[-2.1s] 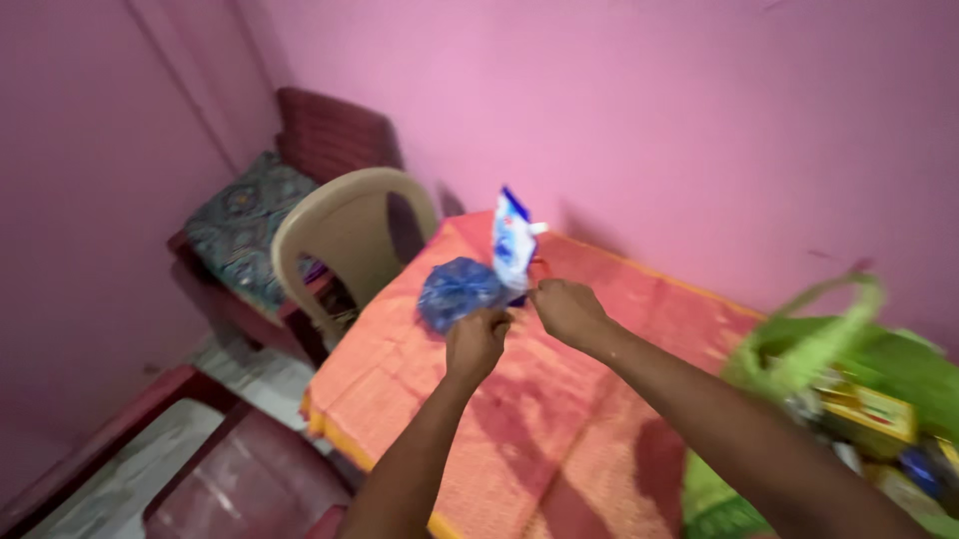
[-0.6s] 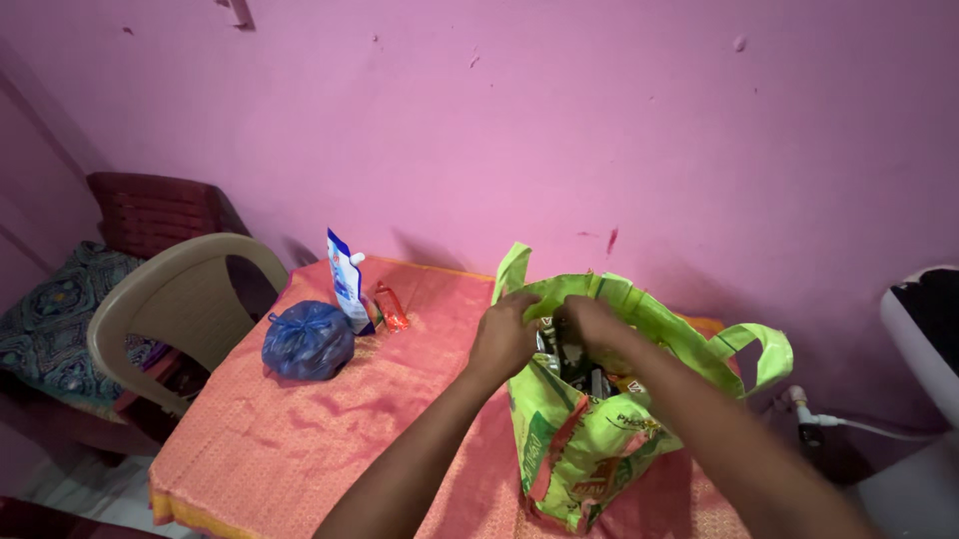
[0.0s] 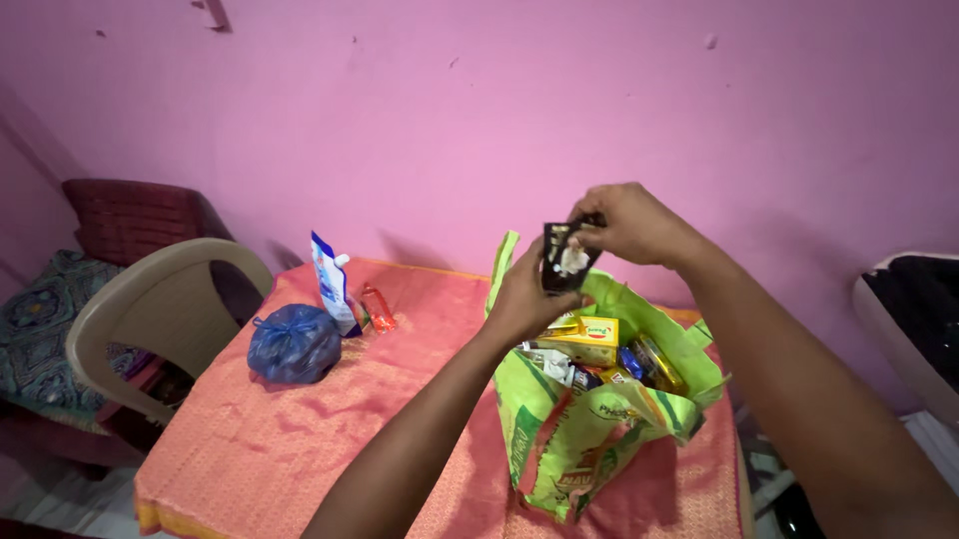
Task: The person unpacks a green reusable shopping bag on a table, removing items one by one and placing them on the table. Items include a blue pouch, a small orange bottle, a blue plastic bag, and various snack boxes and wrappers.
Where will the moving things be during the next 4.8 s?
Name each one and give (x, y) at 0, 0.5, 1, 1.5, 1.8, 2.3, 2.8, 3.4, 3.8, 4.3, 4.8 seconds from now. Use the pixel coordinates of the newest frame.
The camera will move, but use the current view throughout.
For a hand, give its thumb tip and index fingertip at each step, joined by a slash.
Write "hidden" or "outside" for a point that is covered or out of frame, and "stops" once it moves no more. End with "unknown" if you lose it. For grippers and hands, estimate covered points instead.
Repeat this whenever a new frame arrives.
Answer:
black sachet strip: (566, 258) (516, 257) (508, 260) (500, 255) (454, 242) (338, 278) (325, 322) (405, 333) (391, 311) (378, 318) (375, 318)
clear sachets with yellow labels: hidden hidden hidden (565, 252) (514, 170) (366, 287) (342, 335) (414, 361) (398, 310) (386, 333) (383, 337)
left hand: (587, 300)/(557, 239) (528, 266)/(516, 262) (519, 272)/(507, 266) (517, 260)/(507, 258) (468, 234)/(465, 230) (321, 268)/(334, 259) (293, 307)/(334, 306) (377, 416)/(363, 378) (366, 422)/(376, 399) (367, 424)/(376, 405) (397, 417)/(395, 404)
right hand: (579, 240)/(570, 226) (554, 290)/(554, 290) (528, 369)/(518, 356) (576, 258)/(569, 243) (527, 194)/(526, 173) (357, 291)/(349, 268) (315, 341)/(314, 304) (399, 350)/(408, 328) (380, 322)/(399, 303) (381, 355)/(388, 316) (386, 354)/(385, 308)

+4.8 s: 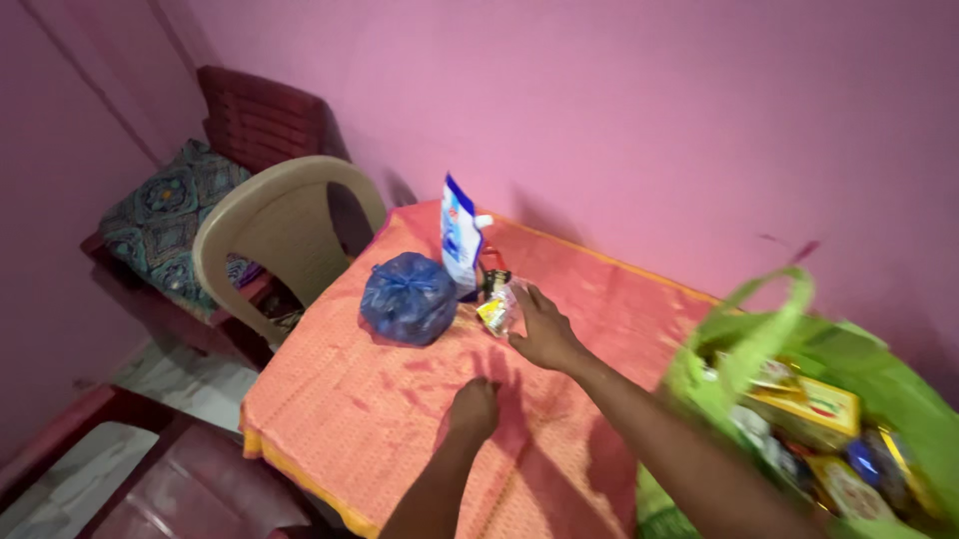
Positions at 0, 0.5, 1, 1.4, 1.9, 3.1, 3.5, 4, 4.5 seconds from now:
yellow Varsha soap bar: (764, 374) (764, 374) (764, 374) (787, 373) (819, 370) (775, 363) (784, 369) (787, 386) (772, 391)
left hand: (497, 400)/(496, 384) (668, 315)/(678, 302) (829, 366)/(807, 355) (817, 368)/(774, 333) (853, 361)/(762, 315) (823, 354)/(789, 352) (828, 363)/(792, 362) (837, 380)/(801, 382) (818, 384)/(795, 389)
right hand: (511, 340)/(518, 286) (729, 281)/(712, 263) (761, 342)/(749, 335) (723, 378)/(704, 346) (811, 367)/(818, 319) (805, 453)/(794, 415) (811, 423)/(808, 411) (814, 441)/(815, 428) (814, 450)/(809, 438)

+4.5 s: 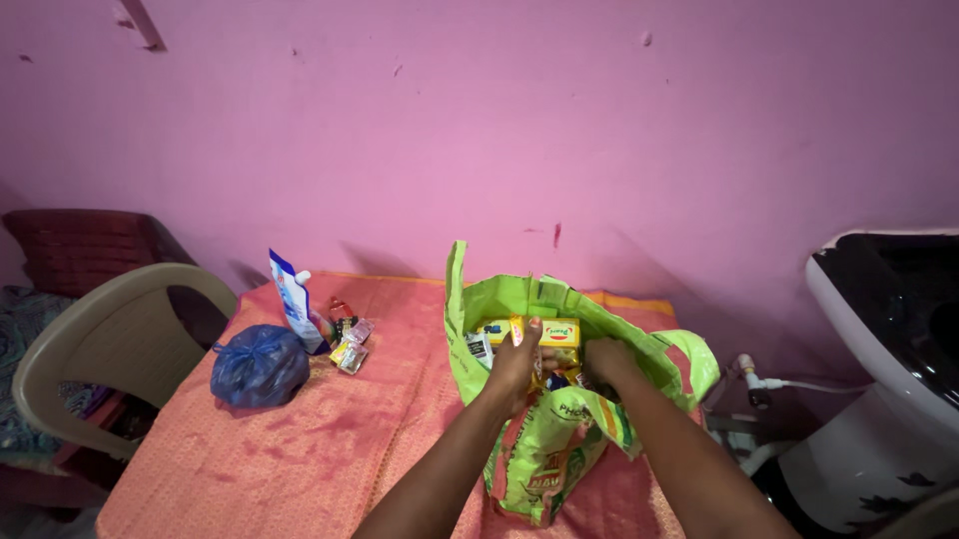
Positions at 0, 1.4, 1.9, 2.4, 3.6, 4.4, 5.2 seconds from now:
yellow Varsha soap bar: (520, 335) (532, 360) (532, 361) (531, 357) (491, 341) (496, 344) (460, 335)
yellow Varsha soap bar: hidden hidden hidden (602, 326) (529, 295) (540, 307) (538, 316)
blue XXX soap bar: hidden hidden hidden (588, 340) (505, 307) (515, 314) (501, 325)
blue XXX soap bar: (546, 386) (546, 386) (546, 386) (546, 386) (546, 386) (539, 377) (573, 264)
left hand: (536, 319)/(542, 330) (545, 349)/(545, 362) (548, 350)/(543, 355) (542, 345)/(545, 348) (494, 304)/(492, 304) (502, 310)/(499, 305) (481, 318)/(484, 305)
right hand: (594, 374)/(593, 367) (594, 380)/(586, 366) (588, 385)/(594, 372) (601, 347)/(595, 340) (555, 353)/(558, 356) (543, 391)/(532, 367) (564, 260)/(559, 239)

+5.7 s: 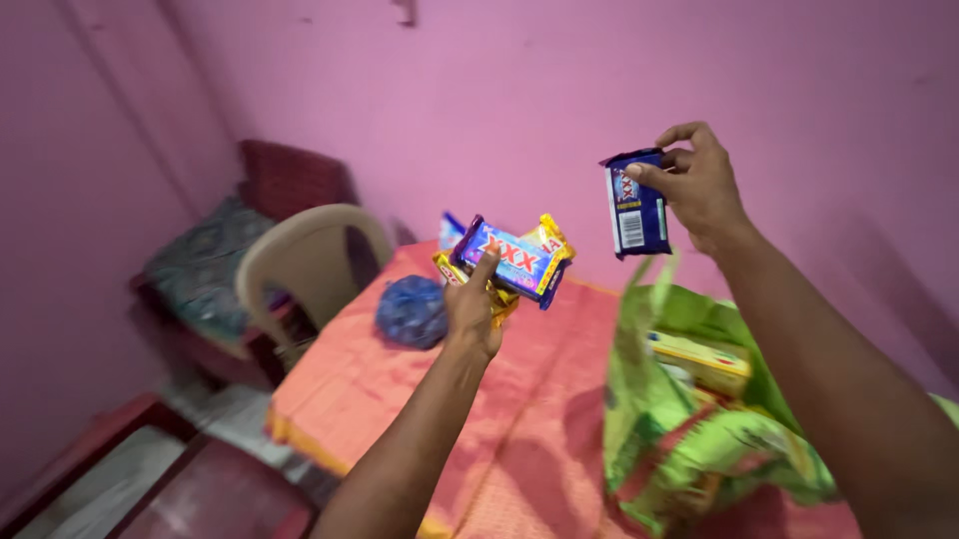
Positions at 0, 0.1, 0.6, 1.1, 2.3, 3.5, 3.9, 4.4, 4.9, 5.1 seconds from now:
yellow Varsha soap bar: (472, 286) (443, 295) (394, 373) (398, 391) (437, 360) stops
yellow Varsha soap bar: (538, 252) (504, 258) (435, 348) (430, 370) (478, 338) stops
blue XXX soap bar: (511, 259) (479, 267) (421, 355) (422, 377) (468, 348) stops
blue XXX soap bar: (637, 204) (593, 208) (479, 330) (471, 350) hidden hidden hidden hidden hidden hidden
left hand: (494, 250)/(488, 248) (464, 259)/(461, 253) (408, 347)/(400, 352) (412, 376)/(402, 381) (437, 343)/(433, 360) (476, 355)/(462, 345) (514, 327)/(502, 320) (601, 295)/(597, 303) (643, 319)/(639, 328) (645, 333)/(636, 326)
right hand: (634, 170)/(659, 139) (587, 172)/(599, 152) (479, 300)/(483, 302) (487, 336)/(494, 332) (488, 368)/(483, 354) (505, 377)/(494, 364) (538, 337)/(527, 323) (677, 282)/(683, 278) (654, 363)/(633, 352) (652, 374)/(615, 363)

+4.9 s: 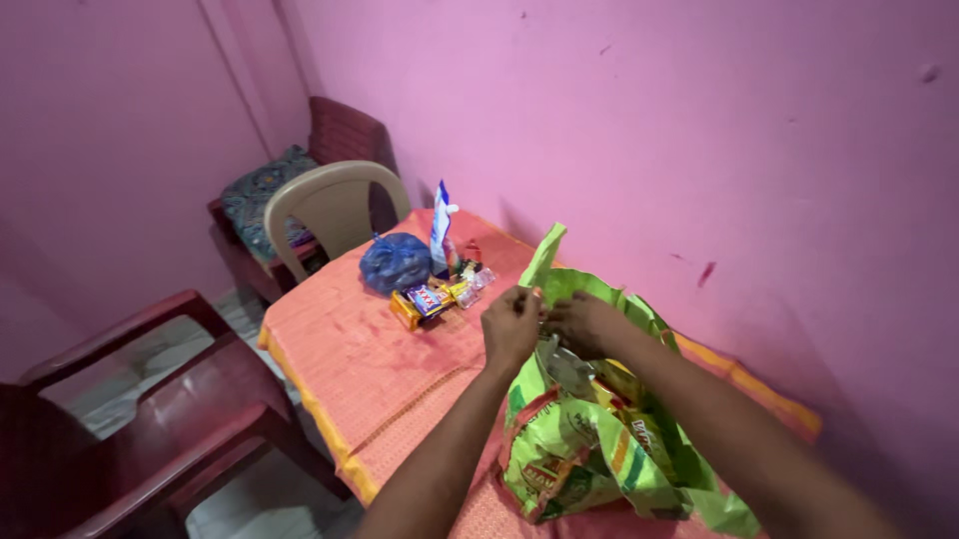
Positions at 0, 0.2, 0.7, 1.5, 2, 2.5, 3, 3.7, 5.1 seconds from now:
white Santoor soap pack: hidden hidden hidden (579, 318) (510, 285) (502, 296) (496, 302) (470, 293) (379, 324)
white Santoor soap pack: (566, 370) (566, 370) (566, 370) (566, 370) (566, 370) hidden hidden (525, 239) (368, 330)
left hand: (535, 291)/(537, 301) (537, 306)/(537, 300) (534, 314)/(526, 300) (583, 339)/(581, 293) (525, 306)/(517, 296) (516, 314)/(513, 305) (510, 316)/(508, 310) (479, 294)/(478, 294) (368, 352)/(359, 342)
right hand: (563, 344)/(547, 330) (572, 358)/(541, 341) (556, 354)/(535, 336) (602, 337)/(588, 310) (567, 307)/(572, 308) (549, 352)/(548, 350) (559, 358)/(557, 359) (542, 234)/(528, 232) (377, 333)/(387, 315)

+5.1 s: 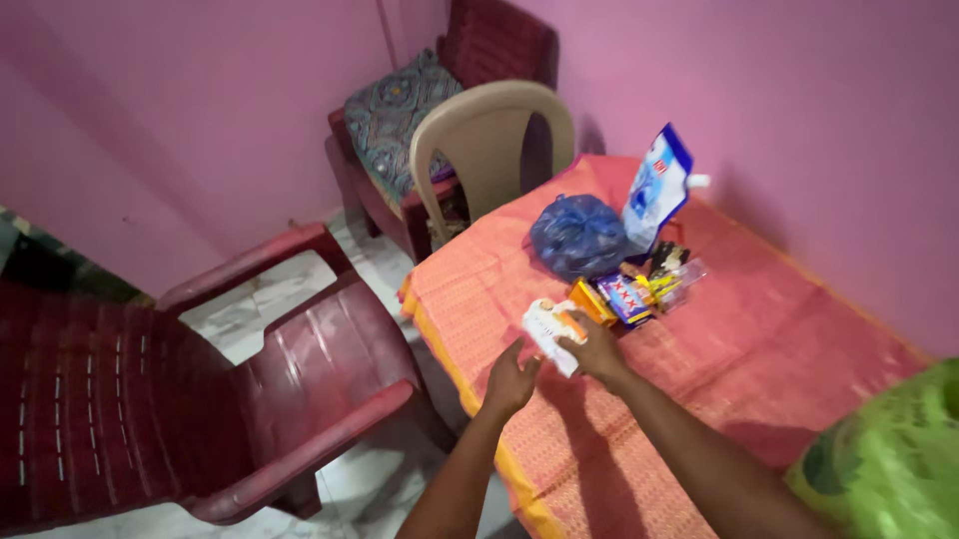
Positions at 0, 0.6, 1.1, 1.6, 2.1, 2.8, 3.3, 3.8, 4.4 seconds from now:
white Santoor soap pack: (560, 328) (543, 278) (544, 288) stops
white Santoor soap pack: (550, 337) (530, 294) (535, 307) (542, 319) stops
left hand: (538, 357)/(522, 337) (525, 394)/(520, 358) (520, 384)/(518, 355) (530, 374)/(528, 366) (695, 319)/(689, 316) outside outside outside/(930, 423) outside
right hand: (557, 340)/(565, 314) (543, 305)/(529, 285) (533, 337)/(530, 295) (592, 342)/(584, 320) (713, 304)/(708, 286) outside (909, 477)/(927, 449) (933, 485)/outside outside

